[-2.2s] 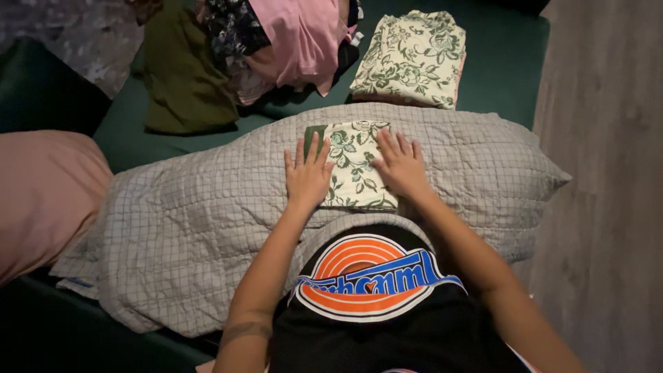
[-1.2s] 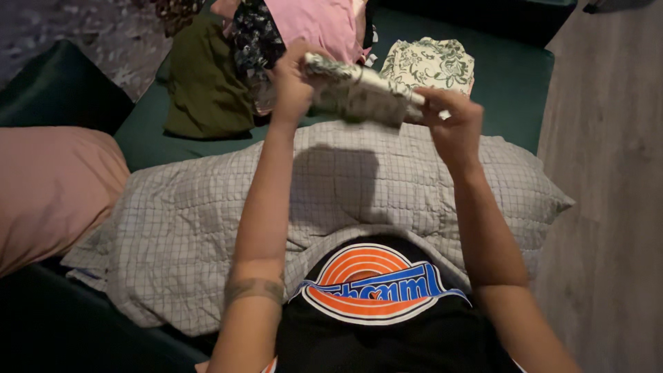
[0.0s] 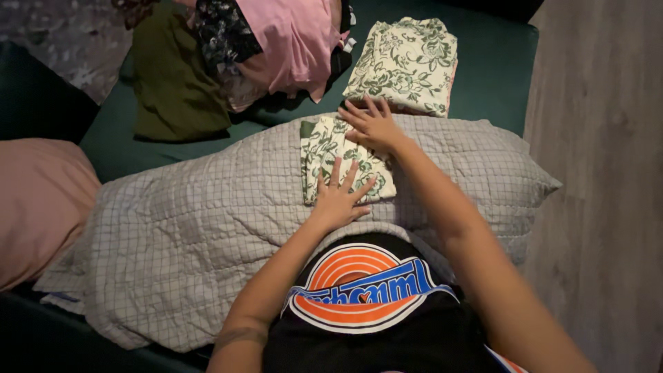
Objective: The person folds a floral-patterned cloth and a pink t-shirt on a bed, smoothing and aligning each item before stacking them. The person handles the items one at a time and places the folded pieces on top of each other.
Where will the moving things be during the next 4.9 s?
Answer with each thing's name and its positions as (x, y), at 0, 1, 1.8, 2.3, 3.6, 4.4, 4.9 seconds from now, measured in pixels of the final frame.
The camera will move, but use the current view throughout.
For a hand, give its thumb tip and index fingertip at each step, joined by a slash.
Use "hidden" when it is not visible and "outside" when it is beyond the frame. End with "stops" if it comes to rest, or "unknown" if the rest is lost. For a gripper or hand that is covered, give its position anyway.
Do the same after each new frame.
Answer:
green and cream floral cloth: (346, 160) (381, 86) (401, 67) stops
pink t-shirt: (292, 41) (292, 41) outside outside (440, 156) (340, 196) (329, 192)
left hand: (371, 212)/(376, 180) (336, 88)/(338, 67) (312, 64)/(305, 54) (374, 88)/(370, 55) (191, 77)/(200, 63) (241, 204)/(233, 179) (175, 232)/(169, 217)
right hand: (347, 138)/(340, 113) (432, 86)/(434, 84) (436, 101)/(445, 102) (382, 112)/(404, 75) (635, 76)/(618, 81) (487, 186)/(485, 181) (468, 165)/(483, 152)

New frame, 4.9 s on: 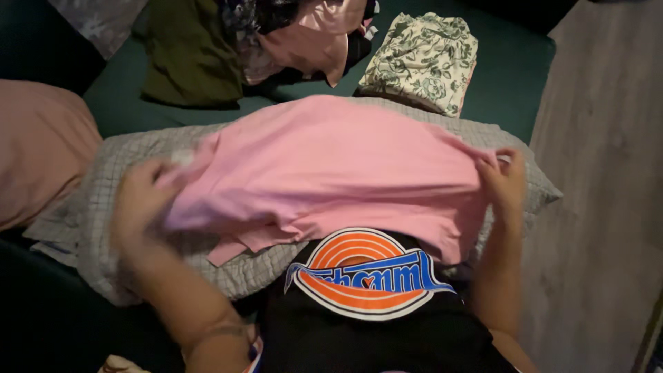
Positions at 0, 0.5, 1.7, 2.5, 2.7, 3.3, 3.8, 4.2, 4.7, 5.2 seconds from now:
pink t-shirt: (337, 171) (346, 185) (350, 98) (346, 148) (346, 148) (345, 146) (338, 143) (340, 142) (341, 144) (354, 141)
left hand: (182, 185)/(178, 170) (238, 130)/(232, 122) (194, 144)/(188, 137) (178, 179)/(177, 178) (241, 135)/(230, 124) (208, 133)/(195, 132) (184, 126)/(180, 126) (229, 220)/(220, 226) (227, 204)/(222, 170) (301, 161)/(300, 137)
right hand: (478, 163)/(493, 154) (463, 141)/(468, 119) (519, 176)/(516, 161) (495, 191)/(496, 181) (406, 149)/(406, 129) (426, 165)/(437, 144) (402, 162)/(412, 140) (409, 195)/(416, 166) (425, 215)/(425, 185) (398, 181)/(388, 153)

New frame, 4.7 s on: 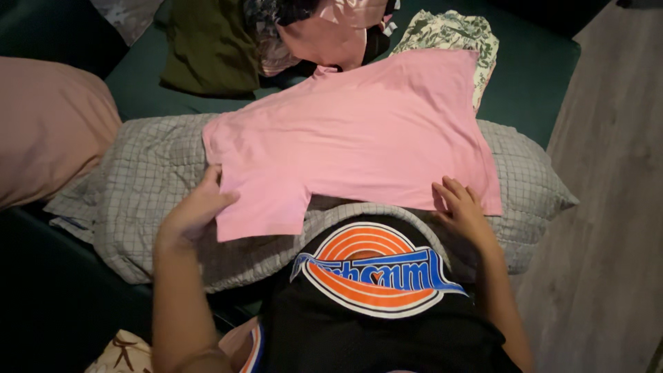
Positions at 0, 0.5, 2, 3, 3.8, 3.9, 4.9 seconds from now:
pink t-shirt: (354, 140) (368, 137) (352, 142) (352, 145) (349, 140) (351, 141) (360, 139)
left hand: (240, 194)/(235, 160) (314, 155)/(315, 131) (196, 125)/(183, 133) (339, 205)/(334, 146) (386, 170)/(376, 133) (385, 169)/(374, 133) (348, 202)/(338, 147)
right hand: (435, 216)/(437, 185) (410, 179)/(402, 151) (372, 177)/(375, 146) (481, 219)/(492, 170) (441, 132)/(457, 111) (412, 139)/(425, 116) (372, 205)/(380, 151)

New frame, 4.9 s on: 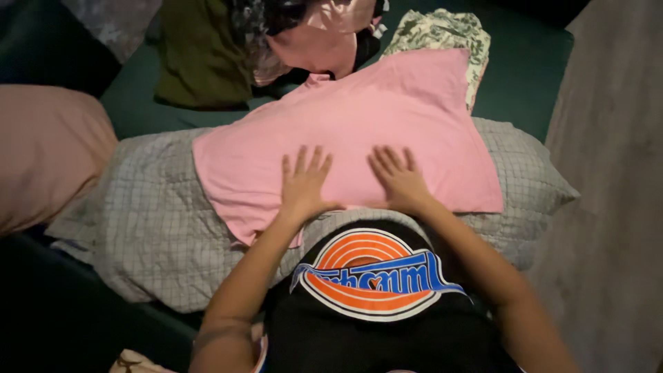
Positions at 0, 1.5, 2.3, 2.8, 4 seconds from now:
pink t-shirt: (350, 143) (354, 112) (342, 20) (351, 122) (343, 136)
left hand: (342, 207)/(329, 153) (212, 139)/(210, 137) outside (199, 142)/(196, 142) (191, 180)/(190, 179)
right hand: (366, 208)/(371, 154) (474, 135)/(472, 136) outside (495, 125)/(492, 122) (487, 164)/(490, 145)

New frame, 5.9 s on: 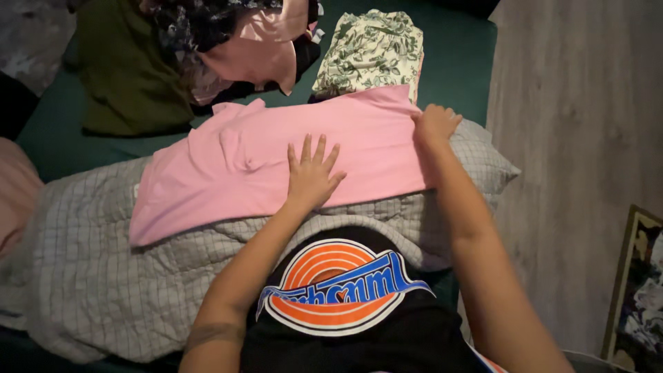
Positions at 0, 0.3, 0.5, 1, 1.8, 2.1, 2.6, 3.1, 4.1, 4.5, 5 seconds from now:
left hand: (344, 172)/(337, 142) (344, 174)/(337, 142) (344, 175)/(334, 142) (354, 197)/(352, 156) (350, 199)/(345, 154) (351, 200)/(346, 155) (350, 201)/(343, 155) (318, 189)/(306, 158) (111, 196)/(110, 202) (175, 193)/(149, 185) (186, 204)/(138, 188)
right hand: (412, 115)/(428, 114) (361, 144)/(367, 122) (368, 176)/(371, 146) (433, 164)/(456, 171) (355, 177)/(360, 148) (419, 149)/(439, 130) (393, 163)/(405, 138) (342, 182)/(347, 149) (369, 164)/(383, 137) (333, 164)/(339, 132) (290, 212)/(274, 177)

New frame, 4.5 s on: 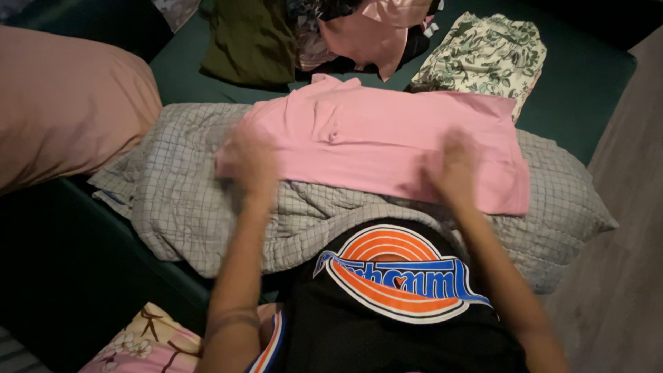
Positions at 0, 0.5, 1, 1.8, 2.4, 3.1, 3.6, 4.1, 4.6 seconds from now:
left hand: (276, 142)/(258, 128) (280, 155)/(247, 129) (231, 131)/(219, 139) (318, 148)/(294, 122) (296, 142)/(271, 118) (236, 133)/(212, 118) (292, 105)/(290, 99) (252, 133)/(257, 126) (310, 148)/(289, 116)
right hand: (423, 161)/(440, 132) (369, 192)/(365, 155) (369, 189)/(365, 152) (370, 190)/(363, 153) (369, 188)/(365, 152) (370, 181)/(361, 153) (336, 120)/(344, 101) (343, 164)/(333, 154) (372, 178)/(366, 165)

